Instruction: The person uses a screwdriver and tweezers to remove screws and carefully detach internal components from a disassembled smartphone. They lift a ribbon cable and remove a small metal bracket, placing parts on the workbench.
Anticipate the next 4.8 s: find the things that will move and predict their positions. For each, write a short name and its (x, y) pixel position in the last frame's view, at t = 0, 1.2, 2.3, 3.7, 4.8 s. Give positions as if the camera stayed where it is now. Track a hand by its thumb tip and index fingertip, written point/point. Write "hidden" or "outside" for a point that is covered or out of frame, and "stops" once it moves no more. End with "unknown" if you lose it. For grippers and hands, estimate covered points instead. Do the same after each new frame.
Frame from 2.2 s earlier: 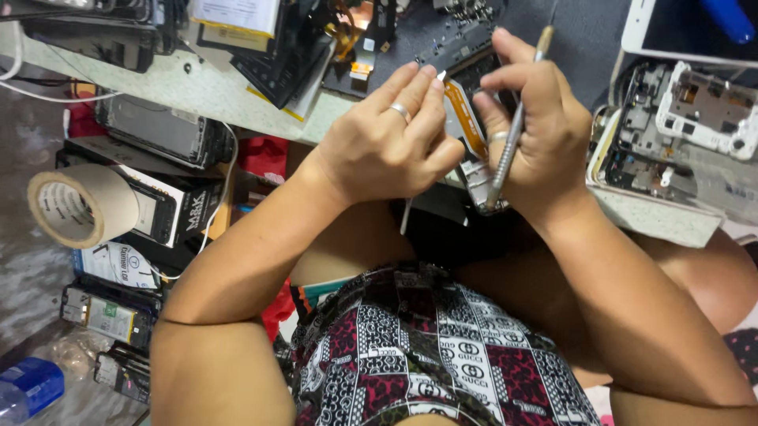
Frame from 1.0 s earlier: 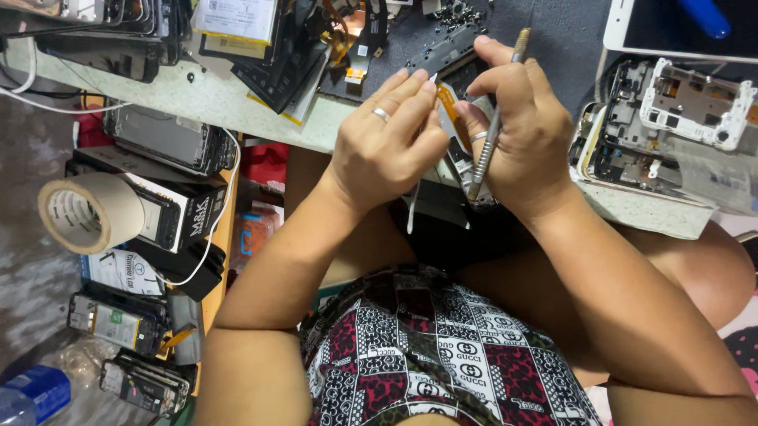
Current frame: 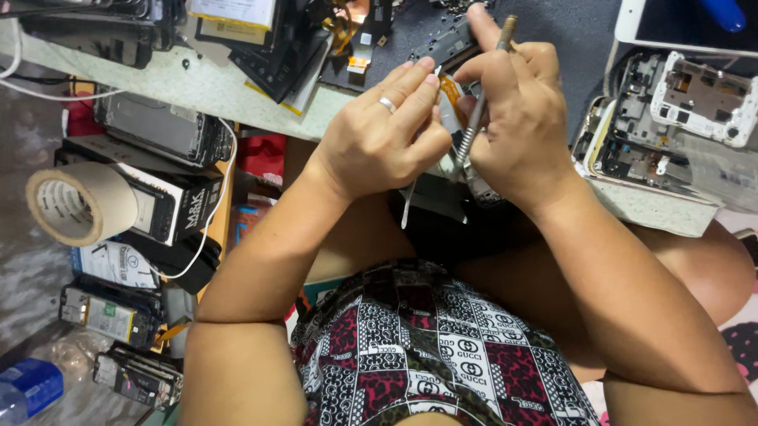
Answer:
disassembled smartphone with orange ribbon cable: (467, 114) (461, 118) (467, 111) (487, 104) (486, 108)
thin flat metal pry tool: (419, 149) (418, 153) (404, 159) (416, 146) (416, 151)
metal craft knife with brass ends: (482, 104) (474, 106) (506, 93) (571, 82) (558, 122)
left hand: (433, 116)/(424, 119) (429, 115)/(421, 121) (422, 118)/(413, 121) (433, 103)/(422, 110) (434, 99)/(424, 103)
right hand: (466, 98)/(470, 81) (471, 104)/(463, 58) (464, 100)/(494, 84) (528, 40)/(561, 48) (508, 77)/(528, 95)

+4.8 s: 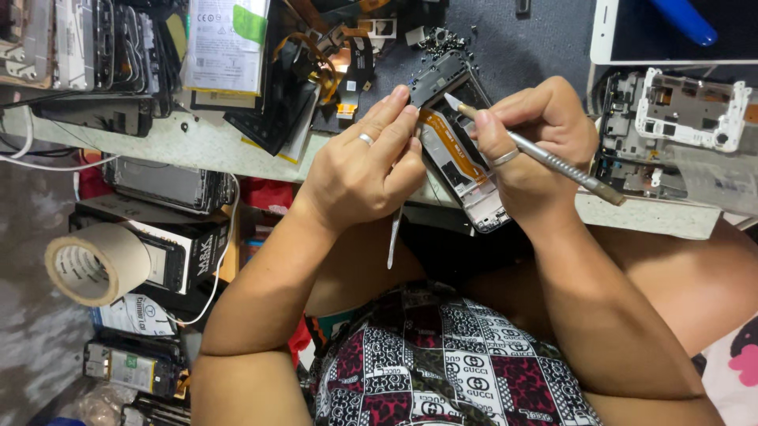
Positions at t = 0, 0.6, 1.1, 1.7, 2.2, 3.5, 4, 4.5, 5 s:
metal craft knife with brass ends: (535, 150) (539, 125) (521, 158) (508, 161) (510, 160) (510, 153) (512, 153) (516, 151) (517, 149)
right hand: (482, 112)/(504, 126) (492, 100)/(525, 96) (481, 119)/(502, 133) (470, 125)/(490, 132) (469, 124)/(493, 130) (471, 131)/(489, 125) (476, 135)/(488, 131) stops

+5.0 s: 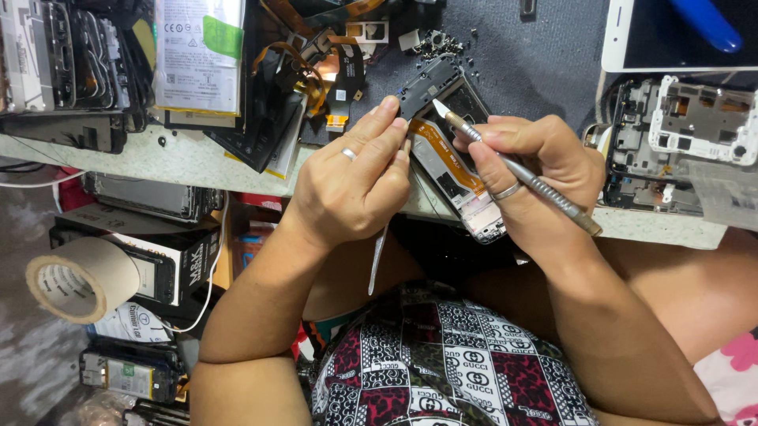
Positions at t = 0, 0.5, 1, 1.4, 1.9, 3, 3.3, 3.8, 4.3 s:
disassembled smartphone with orange ribbon cable: (455, 151) (453, 151) (454, 149) (456, 142) (455, 149) (444, 154) (447, 150) (455, 132) (455, 125)
thin flat metal pry tool: (388, 211) (387, 210) (389, 208) (388, 202) (384, 204) (316, 178) (326, 193) (403, 194) (422, 192)
metal craft knife with brass ends: (516, 168) (506, 174) (481, 190) (459, 195) (456, 196) (468, 200) (474, 199) (458, 198) (458, 201)
left hand: (403, 147)/(394, 155) (405, 150)/(395, 155) (406, 151)/(396, 154) (404, 161)/(398, 157) (409, 159)/(412, 147) (359, 140)/(347, 134) (377, 150)/(369, 138) (420, 165)/(422, 145) (435, 166)/(431, 144)
right hand: (476, 150)/(489, 146) (465, 157)/(479, 154) (450, 159)/(465, 156) (440, 171)/(447, 167) (441, 178)/(442, 166) (438, 168)/(450, 167) (441, 168)/(456, 165) (437, 176)/(442, 165) (443, 182)/(448, 163)

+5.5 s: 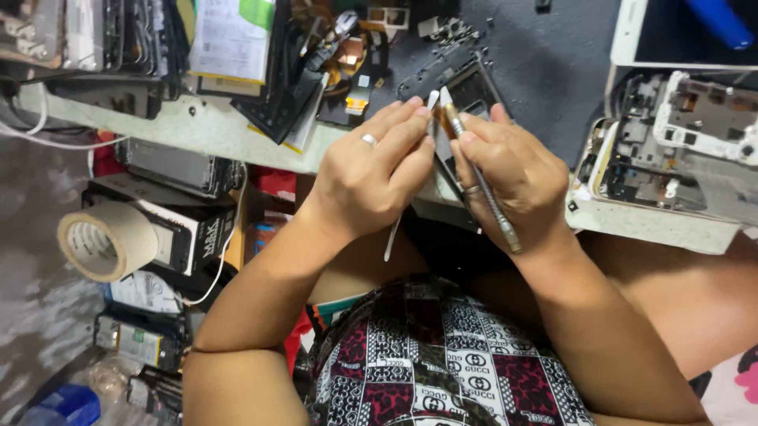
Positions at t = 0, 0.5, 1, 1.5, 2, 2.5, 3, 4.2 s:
disassembled smartphone with orange ribbon cable: (459, 128) (460, 140) (465, 157) (467, 153) (468, 154) (463, 154) (448, 135) (459, 179)
thin flat metal pry tool: (409, 178) (408, 178) (400, 190) (401, 189) (396, 189) (394, 186) (387, 185) (355, 182)
metal craft knife with brass ends: (477, 172) (531, 164) hidden hidden hidden hidden hidden hidden
left hand: (421, 152)/(424, 134) (420, 147)/(419, 137) (416, 160)/(416, 147) (414, 160)/(415, 146) (409, 155)/(410, 147) (407, 156)/(407, 146) (403, 150)/(400, 140) (392, 150)/(383, 145)
right hand: (453, 141)/(466, 135) (501, 129)/(516, 127) (540, 89)/(548, 88) unknown

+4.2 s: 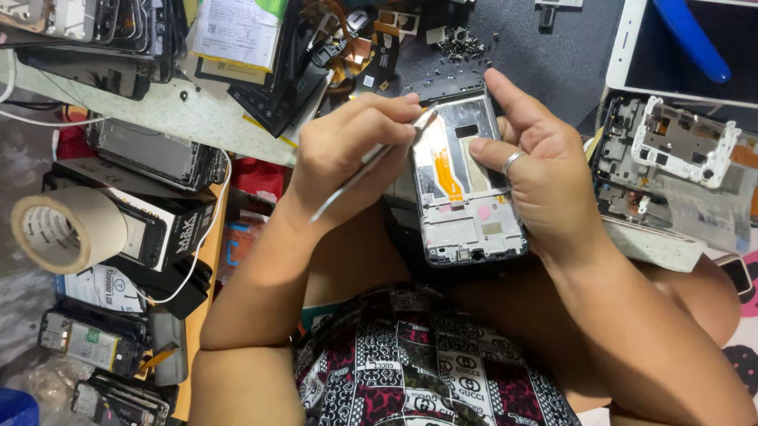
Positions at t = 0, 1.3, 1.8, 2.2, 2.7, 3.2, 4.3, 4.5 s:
disassembled smartphone with orange ribbon cable: (465, 175) (464, 170) (465, 171) (467, 170) (466, 167) (467, 164) stops
thin flat metal pry tool: (370, 166) (368, 169) (383, 174) (357, 144) (358, 146) (379, 163) (396, 117) (394, 119)
left hand: (408, 137)/(403, 130) (398, 140)/(396, 132) (407, 144)/(412, 132) (409, 123)/(402, 121) (411, 121)/(398, 123) (404, 130)/(411, 127) (446, 107)/(434, 101) (442, 107)/(429, 100)
right hand: (476, 145)/(487, 74) (474, 145)/(489, 72) (471, 148)/(484, 76) (473, 149)/(486, 74) (474, 147)/(488, 73) (475, 145)/(492, 70) (469, 136)/(491, 53) (471, 140)/(492, 62)

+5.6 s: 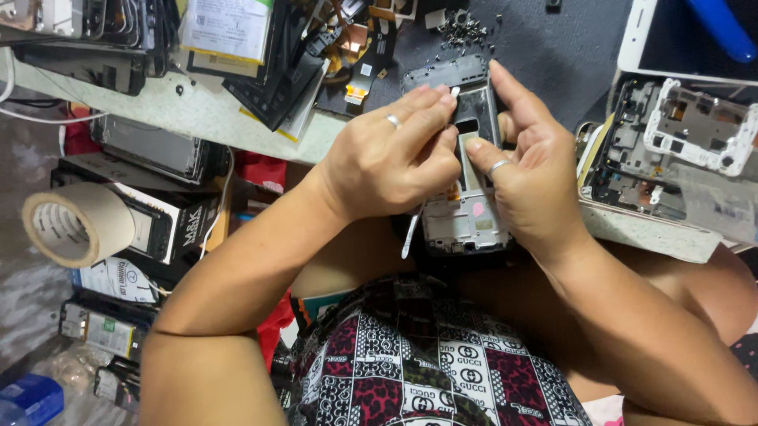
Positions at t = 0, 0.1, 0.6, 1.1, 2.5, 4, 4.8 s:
disassembled smartphone with orange ribbon cable: (462, 156) (462, 156) (457, 157) (469, 132) (460, 153) (468, 167) (459, 139)
thin flat metal pry tool: (429, 173) (429, 175) (414, 154) (449, 177) (380, 151) (349, 134) (341, 135)
left hand: (444, 142)/(441, 140) (443, 142)/(438, 143) (445, 122)/(441, 111) (463, 142)/(458, 136) (425, 106)/(420, 96) (409, 97)/(381, 78) (407, 99)/(375, 79)
right hand: (464, 140)/(485, 55) (461, 136)/(483, 49) (464, 142)/(485, 64) (467, 141)/(484, 65) (471, 147)/(500, 67) (484, 151)/(504, 80) (476, 143)/(494, 68)

